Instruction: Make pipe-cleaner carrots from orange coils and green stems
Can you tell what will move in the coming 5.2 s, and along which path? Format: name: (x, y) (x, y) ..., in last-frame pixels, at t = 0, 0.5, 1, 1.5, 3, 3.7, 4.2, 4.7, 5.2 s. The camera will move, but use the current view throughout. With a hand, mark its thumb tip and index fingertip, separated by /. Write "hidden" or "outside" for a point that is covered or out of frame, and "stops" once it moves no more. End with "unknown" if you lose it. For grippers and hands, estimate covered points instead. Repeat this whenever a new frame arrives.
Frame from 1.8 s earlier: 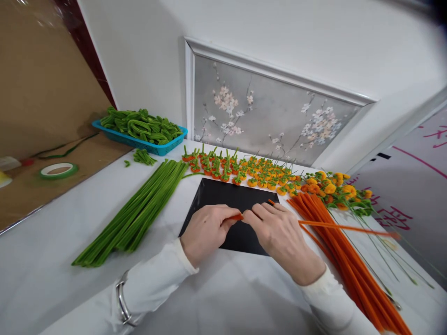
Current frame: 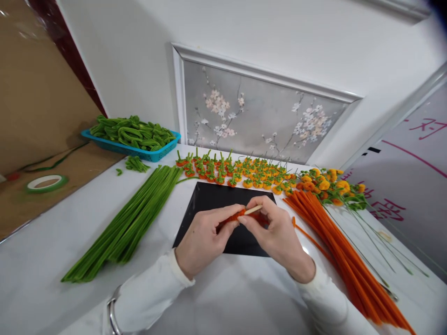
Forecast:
orange pipe cleaner: (235, 216) (235, 217) (235, 218) (235, 217) (242, 225) (240, 212) (235, 215) (231, 216) (235, 217)
thin wooden stick: (248, 212) (246, 213) (245, 216) (246, 213) (249, 227) (246, 204) (245, 212) stops
left hand: (238, 221)/(249, 208) (236, 221)/(245, 224) (237, 222)/(243, 225) (235, 220)/(242, 205) (238, 226)/(247, 229) (245, 218)/(248, 222) (240, 222)/(247, 217) (234, 220)/(242, 213) (239, 222)/(246, 218)
right hand: (241, 218)/(246, 213) (244, 216)/(242, 214) (246, 218)/(238, 217) (249, 218)/(246, 194) (249, 211)/(247, 218) (246, 216)/(247, 209) (242, 220)/(242, 214) (238, 215)/(239, 215) (245, 221)/(243, 213)

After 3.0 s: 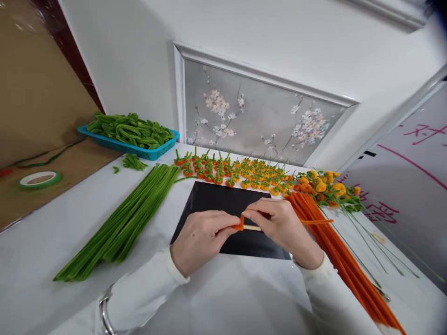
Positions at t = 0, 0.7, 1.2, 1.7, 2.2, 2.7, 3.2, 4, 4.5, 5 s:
orange pipe cleaner: (239, 225) (238, 212) (233, 215) (229, 216) (233, 217) (229, 207) (231, 213) (240, 228) (235, 220) (233, 216)
thin wooden stick: (247, 227) (244, 205) (243, 212) (239, 211) (242, 212) (235, 200) (238, 212) (249, 230) (245, 217) (239, 214)
left hand: (236, 226)/(244, 230) (242, 218)/(245, 222) (238, 223)/(244, 217) (232, 221)/(239, 213) (237, 222)/(244, 218) (233, 212)/(239, 206) (229, 215)/(234, 203) (233, 226)/(242, 229) (240, 225)/(249, 214) (231, 220)/(241, 208)
right hand: (247, 212)/(244, 218) (243, 216)/(245, 209) (240, 220)/(240, 214) (236, 216)/(237, 215) (242, 221)/(240, 213) (248, 215)/(242, 208) (250, 232)/(245, 235) (248, 215)/(249, 224) (249, 221)/(246, 234) (250, 228)/(245, 234)

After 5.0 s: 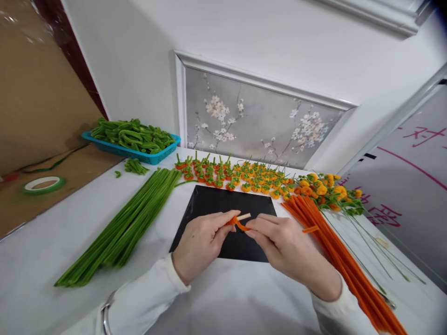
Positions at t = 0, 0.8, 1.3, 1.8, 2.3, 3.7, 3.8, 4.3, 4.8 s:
orange pipe cleaner: (234, 221) (241, 235) (232, 221) (237, 233) (229, 228) (238, 240) (238, 239) (233, 228) (233, 225)
thin wooden stick: (240, 218) (251, 236) (240, 215) (240, 224) (238, 217) (248, 244) (249, 242) (245, 226) (242, 223)
left hand: (232, 224)/(242, 212) (240, 237)/(242, 239) (239, 225)/(243, 238) (241, 224)/(237, 240) (238, 220)/(237, 235) (237, 241)/(242, 247) (237, 240)/(241, 245) (234, 231)/(245, 228) (233, 226)/(242, 226)
right hand: (251, 232)/(246, 239) (246, 220)/(252, 231) (251, 222)/(243, 218) (244, 219)/(244, 228) (250, 213)/(246, 210) (240, 218)/(243, 228) (242, 220)/(249, 234) (249, 232)/(248, 243) (251, 240)/(246, 249)

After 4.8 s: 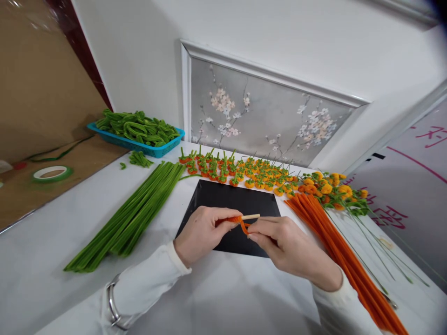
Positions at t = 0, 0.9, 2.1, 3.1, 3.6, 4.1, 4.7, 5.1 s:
orange pipe cleaner: (236, 220) (242, 228) (238, 223) (236, 219) (233, 214) (242, 226) (245, 221) (235, 213)
thin wooden stick: (245, 218) (253, 230) (244, 222) (247, 216) (240, 210) (251, 225) (252, 219) (242, 209)
left hand: (236, 220)/(246, 221) (239, 230)/(244, 240) (237, 223)/(243, 226) (239, 223)/(247, 215) (234, 216)/(240, 213) (242, 229)/(248, 233) (244, 224)/(249, 235) (237, 215)/(241, 215)
right hand: (254, 235)/(249, 243) (248, 216)/(256, 226) (248, 222)/(244, 227) (252, 221)/(251, 227) (253, 228)/(256, 240) (252, 216)/(247, 222) (253, 219)/(248, 227) (251, 221)/(242, 228)

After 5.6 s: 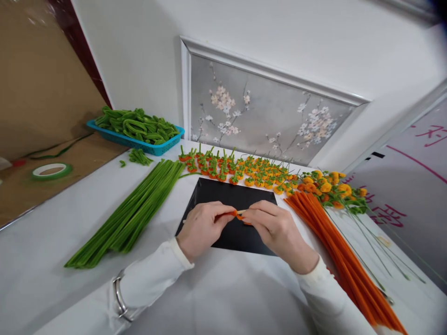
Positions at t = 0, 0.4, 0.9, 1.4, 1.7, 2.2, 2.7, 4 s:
orange pipe cleaner: (235, 214) (239, 220) (235, 203) (238, 195) (239, 201) (246, 209) (250, 208) (246, 202)
thin wooden stick: (240, 212) (245, 221) (245, 201) (245, 192) (232, 203) (232, 206) (236, 204) (254, 200)
left hand: (232, 214)/(239, 214) (236, 221)/(244, 223) (237, 207)/(244, 201) (238, 198)/(244, 194) (238, 201)/(246, 203) (242, 207)/(250, 210) (245, 206)/(255, 209) (245, 202)/(257, 197)
right hand: (249, 217)/(241, 220) (247, 211)/(248, 216) (247, 202)/(247, 214) (251, 202)/(247, 205) (251, 204)/(246, 206) (252, 201)/(251, 207) (255, 202)/(258, 206) (252, 201)/(251, 209)

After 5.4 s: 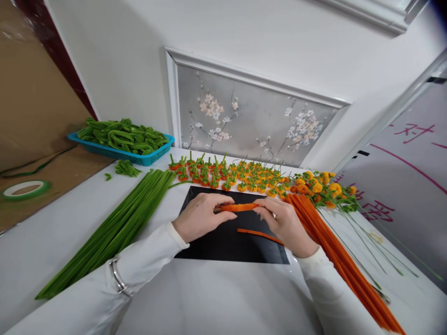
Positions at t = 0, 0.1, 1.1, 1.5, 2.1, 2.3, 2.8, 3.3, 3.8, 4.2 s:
orange pipe cleaner: (238, 207) (238, 208) (241, 209) (243, 209) (242, 211) (242, 211) (245, 209) (245, 212) (234, 218) (232, 223)
left hand: (235, 215)/(238, 203) (233, 212)/(237, 208) (231, 218)/(237, 207) (229, 209)/(236, 206) (230, 212)/(233, 214) (229, 212)/(232, 214) (230, 214)/(233, 207) (228, 216)/(236, 213) (233, 234)/(240, 211) (237, 229)/(240, 224)
right hand: (257, 207)/(251, 207) (256, 208)/(250, 207) (262, 207)/(260, 216) (262, 206)/(266, 220) (261, 206)/(266, 221) (260, 206)/(264, 221) (266, 205)/(273, 222) (265, 205)/(274, 223) (254, 210)/(259, 226) (239, 221)/(240, 230)

